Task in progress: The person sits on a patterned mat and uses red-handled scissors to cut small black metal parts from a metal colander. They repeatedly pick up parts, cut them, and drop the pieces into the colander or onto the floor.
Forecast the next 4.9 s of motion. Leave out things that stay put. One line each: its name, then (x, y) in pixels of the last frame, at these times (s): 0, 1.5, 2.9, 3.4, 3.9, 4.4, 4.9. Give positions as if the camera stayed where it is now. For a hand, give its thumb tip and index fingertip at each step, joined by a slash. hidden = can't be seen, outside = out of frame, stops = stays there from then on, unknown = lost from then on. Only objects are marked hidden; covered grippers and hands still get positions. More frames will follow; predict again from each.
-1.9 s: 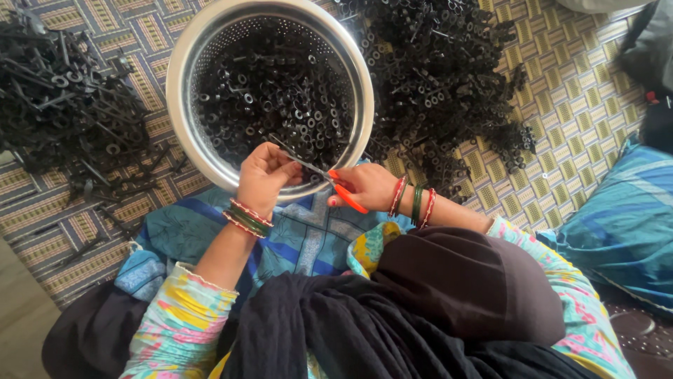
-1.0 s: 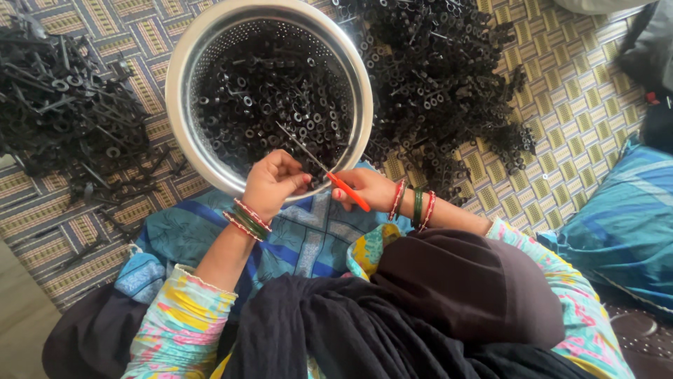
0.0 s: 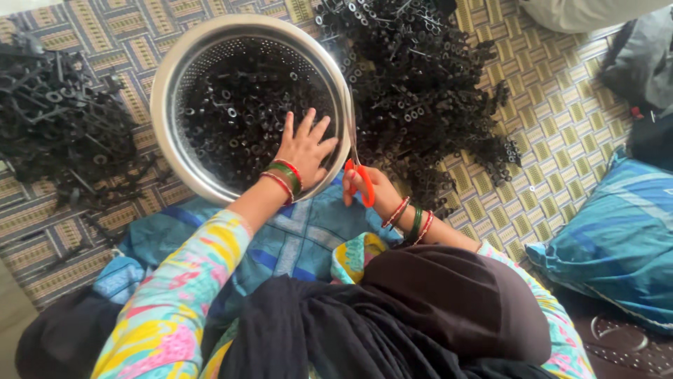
red-handled scissors: (354, 158) (393, 173) (394, 224) (401, 221) (397, 232) (404, 207) (371, 162)
left hand: (333, 160)/(341, 123) (312, 141)/(307, 141) (328, 328)/(333, 316) (333, 329)/(334, 315) (323, 335)/(311, 325) (314, 251)/(319, 247) (316, 165)/(314, 160)
right hand: (346, 168)/(343, 186) (372, 180)/(368, 190) (368, 238)/(365, 235) (376, 236)/(374, 232) (375, 248)/(373, 244) (387, 230)/(384, 226) (343, 184)/(332, 178)

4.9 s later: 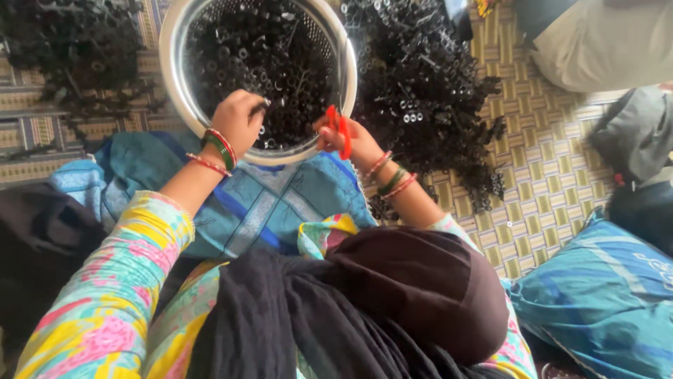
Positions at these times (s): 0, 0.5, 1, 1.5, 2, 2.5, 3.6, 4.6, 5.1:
red-handled scissors: (339, 107) (315, 129) (306, 130) (310, 133) (310, 133) (314, 128) (311, 129) (319, 125) (325, 122)
black sprig of ring parts: (259, 107) (263, 139) (267, 94) (280, 103) (282, 112) (272, 79) (290, 121) hidden hidden
left hand: (283, 96)/(282, 92) (288, 136)/(286, 129) (295, 94)/(289, 80) (304, 110)/(298, 97) (300, 120)/(306, 108) (285, 75)/(286, 70) (309, 121)/(305, 98) (275, 67)/(282, 64) (288, 76)/(283, 71)
right hand: (305, 121)/(297, 117) (287, 147)/(284, 139) (294, 152)/(313, 140) (299, 152)/(312, 141) (297, 153)/(313, 144) (300, 143)/(307, 150) (299, 145)/(301, 156) (302, 133)/(307, 155) (304, 140)/(309, 138)

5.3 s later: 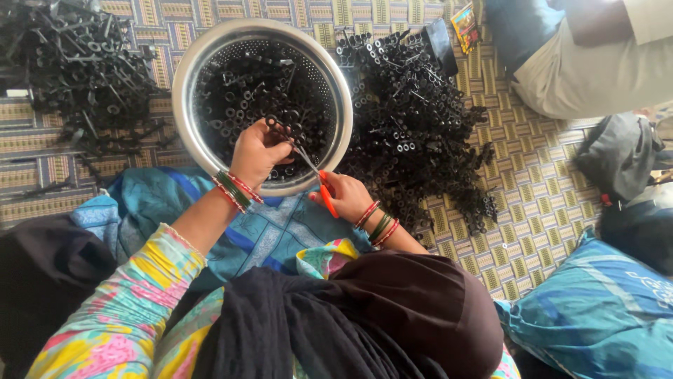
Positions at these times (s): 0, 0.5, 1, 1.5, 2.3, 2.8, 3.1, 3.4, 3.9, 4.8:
black sprig of ring parts: (282, 133) (284, 146) (287, 153) (276, 150) (287, 151) (287, 150) (286, 150) (284, 151) (271, 149) (297, 172)
left hand: (299, 135)/(296, 123) (308, 149)/(302, 139) (308, 163)/(306, 148) (300, 152)/(303, 144) (304, 151)/(296, 144) (299, 147)/(291, 142) (304, 150)/(292, 143) (300, 149)/(291, 141) (287, 152)/(282, 141) (306, 163)/(303, 158)
right hand: (303, 193)/(317, 179) (302, 195)/(316, 186) (304, 194)/(319, 185) (307, 181)/(316, 195) (304, 201)/(311, 192) (302, 201)/(320, 201) (303, 202)/(309, 200) (302, 202)/(316, 205) (309, 192)/(319, 201) (299, 197)/(304, 198)

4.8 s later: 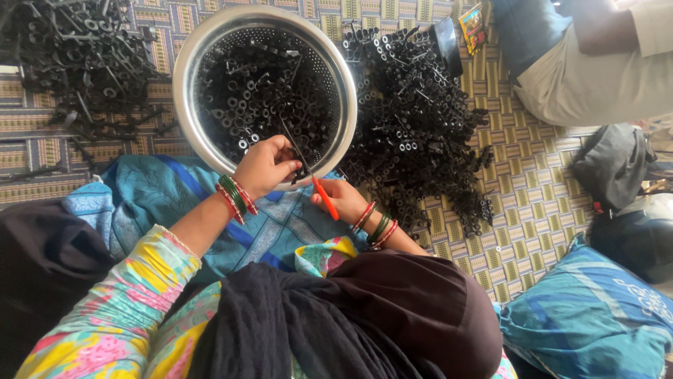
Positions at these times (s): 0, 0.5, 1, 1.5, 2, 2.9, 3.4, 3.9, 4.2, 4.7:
red-handled scissors: (311, 174) (310, 173) (321, 158) (341, 149) (275, 139) (275, 144) (265, 155) stops
black sprig of ring parts: hidden hidden hidden hidden hidden (215, 127) (209, 118) (216, 126) (226, 137) (230, 141)
left hand: (307, 160)/(305, 154) (305, 168)/(302, 152) (183, 67)/(186, 65) (264, 130)/(270, 128) (261, 151)/(277, 140) (238, 130)/(232, 110) (227, 118)/(220, 102) (242, 128)/(235, 114) (251, 141)/(244, 126) (255, 147)/(255, 136)
right hand: (298, 194)/(303, 195) (296, 189)/(306, 198) (301, 172)/(299, 177) (321, 180)/(325, 169) (271, 167)/(282, 165) (267, 171)/(276, 178) (260, 180)/(285, 169) (261, 182)/(281, 176) stops

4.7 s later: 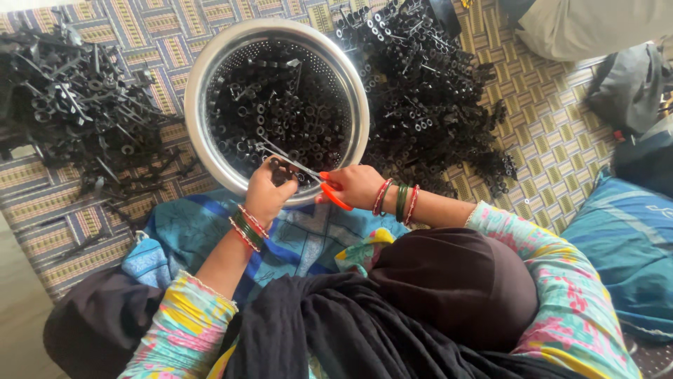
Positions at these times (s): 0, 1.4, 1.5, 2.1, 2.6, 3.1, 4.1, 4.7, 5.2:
red-handled scissors: (313, 175) (307, 176) (310, 179) (322, 171) (326, 169) (326, 168) (330, 169) (324, 181) (324, 180)
black sprig of ring parts: hidden hidden hidden hidden hidden hidden (271, 154) (285, 167) (292, 173)
left hand: (304, 172)/(303, 161) (298, 163)/(294, 146) (299, 165)/(293, 147) (225, 132)/(229, 120) (283, 168)/(292, 157) (283, 161)/(284, 163) (284, 143)/(281, 138) (306, 164)/(302, 155) (314, 173)/(307, 160)
right hand: (313, 199)/(328, 189) (310, 202)/(327, 195) (311, 204)/(329, 194) (318, 193)/(324, 200) (320, 190)/(325, 199) (321, 190)/(326, 200) (328, 193)/(339, 192) stops

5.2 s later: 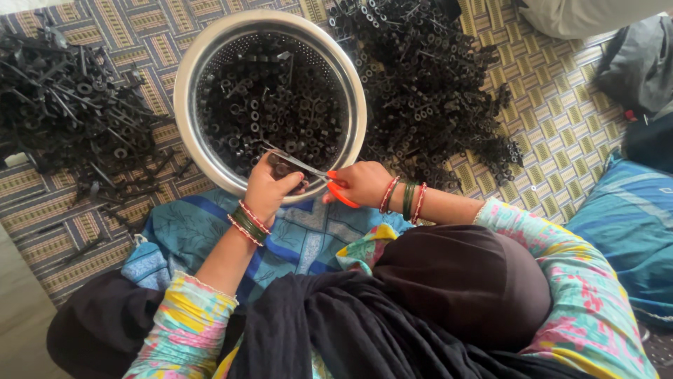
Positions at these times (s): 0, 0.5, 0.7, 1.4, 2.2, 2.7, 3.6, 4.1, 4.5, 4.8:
red-handled scissors: (319, 175) (324, 169) (326, 164) (319, 177) (322, 173) (333, 154) (330, 157) (319, 170) stops
black sprig of ring parts: (284, 168) (277, 168) (283, 160) (287, 164) (308, 180) hidden hidden hidden hidden hidden
black sprig of ring parts: hidden hidden hidden hidden hidden hidden (279, 163) (267, 155) (276, 166) (280, 166)
left hand: (306, 168)/(298, 155) (299, 165)/(302, 159) (289, 157)/(290, 146) (299, 155)/(291, 151) (313, 166)/(306, 160) (195, 96)/(233, 93) (293, 153)/(287, 140) (284, 151)/(275, 141) (298, 159)/(291, 145) (302, 163)/(294, 151)
right hand: (328, 189)/(331, 181) (325, 187)/(340, 193) (323, 182)/(335, 193) (323, 205)/(340, 196) (323, 190)/(330, 197) (321, 176)/(318, 176) (334, 179)/(327, 166) (327, 196)/(331, 171) (327, 192)/(329, 173) (327, 193)/(331, 178)

